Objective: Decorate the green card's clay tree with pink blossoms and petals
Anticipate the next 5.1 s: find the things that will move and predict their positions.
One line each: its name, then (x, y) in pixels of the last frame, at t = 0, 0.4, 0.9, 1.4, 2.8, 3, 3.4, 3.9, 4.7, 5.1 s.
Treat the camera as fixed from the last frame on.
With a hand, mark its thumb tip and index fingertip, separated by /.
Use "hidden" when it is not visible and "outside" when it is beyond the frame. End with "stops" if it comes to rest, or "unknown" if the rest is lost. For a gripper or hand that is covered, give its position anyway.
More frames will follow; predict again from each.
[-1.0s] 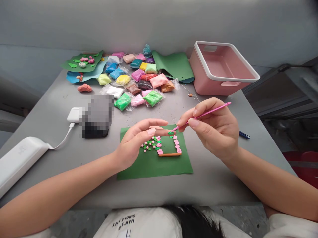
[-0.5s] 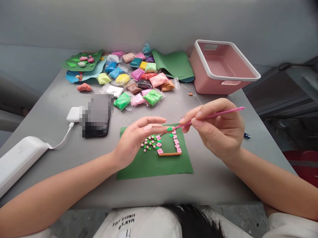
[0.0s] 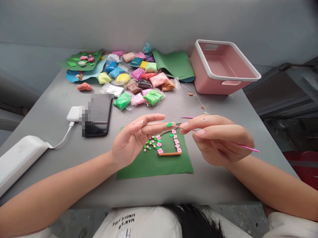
pink sculpting tool: (217, 138) (213, 142) (209, 144) (215, 137) (205, 138) (207, 135) (202, 135) (205, 128) (200, 131) (194, 131)
small green clay leaf: (170, 124) (170, 125) (170, 124) (170, 128) (171, 135) (172, 131) (172, 133) stops
left hand: (146, 119)/(166, 118) (146, 119)/(166, 119) (146, 121)/(168, 119) (149, 121)/(166, 120) (152, 142)/(164, 122) (152, 144)/(164, 120) (154, 145)/(167, 122) (153, 143)/(165, 122) (158, 145)/(168, 131) (160, 149)/(173, 137)
right hand: (196, 136)/(197, 142) (189, 142)/(193, 148) (191, 137)/(186, 150) (194, 136)/(193, 141) (185, 141)/(184, 144) (186, 136)/(186, 140) (182, 134)/(180, 142) (183, 131)/(186, 132) (186, 134)/(195, 134) (182, 134)/(188, 135)

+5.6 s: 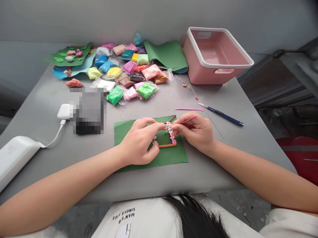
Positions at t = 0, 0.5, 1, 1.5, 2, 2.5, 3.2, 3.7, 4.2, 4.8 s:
pink sculpting tool: (184, 122) (184, 123) (183, 123) (184, 124) (184, 123) (188, 117) (184, 119) (184, 121) (190, 111) (188, 120)
left hand: (154, 141)/(165, 129) (154, 143)/(166, 131) (154, 143)/(167, 131) (155, 144)/(168, 132) (155, 144)/(168, 133) (160, 138)/(162, 126) (166, 155)/(160, 122) (166, 157)/(161, 123) (127, 143)/(124, 118) (126, 142)/(120, 128)
right hand: (173, 126)/(178, 126) (172, 127)/(177, 127) (172, 127)/(178, 128) (172, 128)/(176, 129) (172, 126)/(178, 128) (183, 117)/(183, 117) (182, 117)/(179, 120) (182, 119)/(178, 122) (187, 111)/(180, 113) (175, 124)/(190, 128)

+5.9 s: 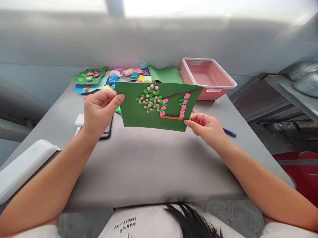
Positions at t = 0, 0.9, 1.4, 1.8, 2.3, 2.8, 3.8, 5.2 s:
pink sculpting tool: (201, 121) (193, 135) (194, 128) hidden hidden hidden hidden (195, 133)
green card with clay tree: (156, 106) (154, 128) (154, 147) stops
bag of pink clay: (144, 100) (144, 100) (144, 100) (144, 100) (144, 100) (145, 103) (152, 97) (153, 140)
bag of light green clay: (151, 104) (151, 104) (151, 104) (151, 104) (148, 106) (153, 106) (163, 105) (163, 105)
right hand: (184, 121)/(188, 125) (182, 143)/(192, 147) (192, 129)/(196, 134) (176, 122)/(174, 124) (152, 109)/(144, 105) (149, 113)/(148, 109) (161, 97)/(156, 97) (159, 146)/(166, 147)

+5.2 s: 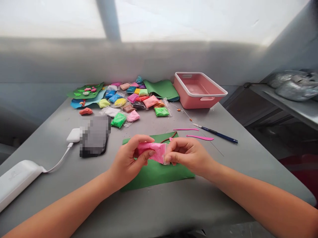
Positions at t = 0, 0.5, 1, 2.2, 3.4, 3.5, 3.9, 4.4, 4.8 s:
bag of pink clay: (153, 152) (153, 150) (152, 149) (160, 151) (160, 169) (161, 170) (157, 164) (161, 169) (157, 165)
small piece of pink clay: hidden hidden hidden hidden hidden hidden (166, 158) (173, 151) (180, 145)
left hand: (153, 151)/(152, 144) (150, 147)/(150, 144) (151, 146)/(150, 142) (157, 167)/(153, 182) (159, 164)/(163, 156) (161, 166)/(164, 157) (159, 161)/(157, 149) (162, 167)/(163, 151) (154, 163)/(156, 143)
right hand: (161, 159)/(169, 160) (170, 148)/(166, 157) (168, 152)/(164, 152) (167, 165)/(167, 176) (161, 168)/(162, 171) (161, 167)/(162, 172) (168, 158)/(165, 161) (162, 166)/(165, 172) (177, 142)/(183, 152)

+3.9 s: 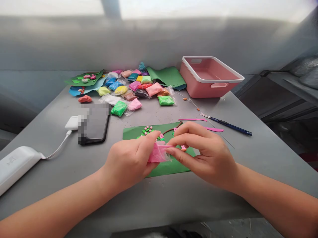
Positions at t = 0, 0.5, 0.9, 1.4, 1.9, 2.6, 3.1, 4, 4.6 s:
bag of pink clay: (158, 153) (162, 158) (157, 153) (154, 148) (154, 149) (156, 149) (162, 158) (158, 153) (158, 152)
small piece of pink clay: (168, 147) (178, 139) (186, 133) (178, 130) hidden hidden hidden (176, 136) (176, 138)
left hand: (160, 150)/(158, 137) (164, 157)/(165, 140) (155, 152)/(157, 131) (149, 150)/(154, 128) (149, 150)/(155, 128) (153, 148)/(156, 128) (162, 153)/(165, 136) (156, 153)/(160, 132) (157, 152)/(158, 131)
right hand: (171, 147)/(167, 150) (164, 155)/(168, 162) (183, 129)/(190, 140) (178, 127)/(172, 130) (172, 137)/(176, 142) (173, 144)/(158, 143) (162, 158)/(169, 162) (173, 125)/(167, 134) (168, 133)/(163, 133)

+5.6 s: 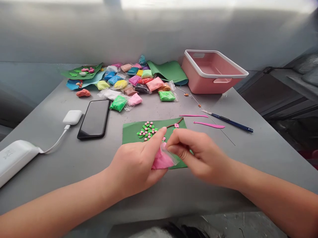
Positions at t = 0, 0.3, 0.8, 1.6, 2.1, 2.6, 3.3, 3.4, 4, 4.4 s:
bag of pink clay: (163, 158) (158, 148) (162, 147) (160, 147) (160, 153) (160, 155) (163, 138) (161, 138) (168, 144) (169, 145)
left hand: (163, 155)/(164, 133) (156, 147)/(160, 127) (166, 146)/(162, 154) (168, 139)/(162, 130) (174, 146)/(169, 142) (175, 147)/(173, 140) (164, 138)/(162, 134) (161, 134)/(162, 134) (163, 141)/(163, 141) (164, 141)/(166, 142)
right hand: (173, 145)/(177, 156) (169, 143)/(173, 144) (170, 140)/(169, 144) (170, 145)/(159, 139) (169, 142)/(175, 149) (169, 143)/(173, 151) (170, 133)/(169, 136) (167, 136)/(167, 138) (171, 138)/(171, 143) (172, 137)/(173, 143)

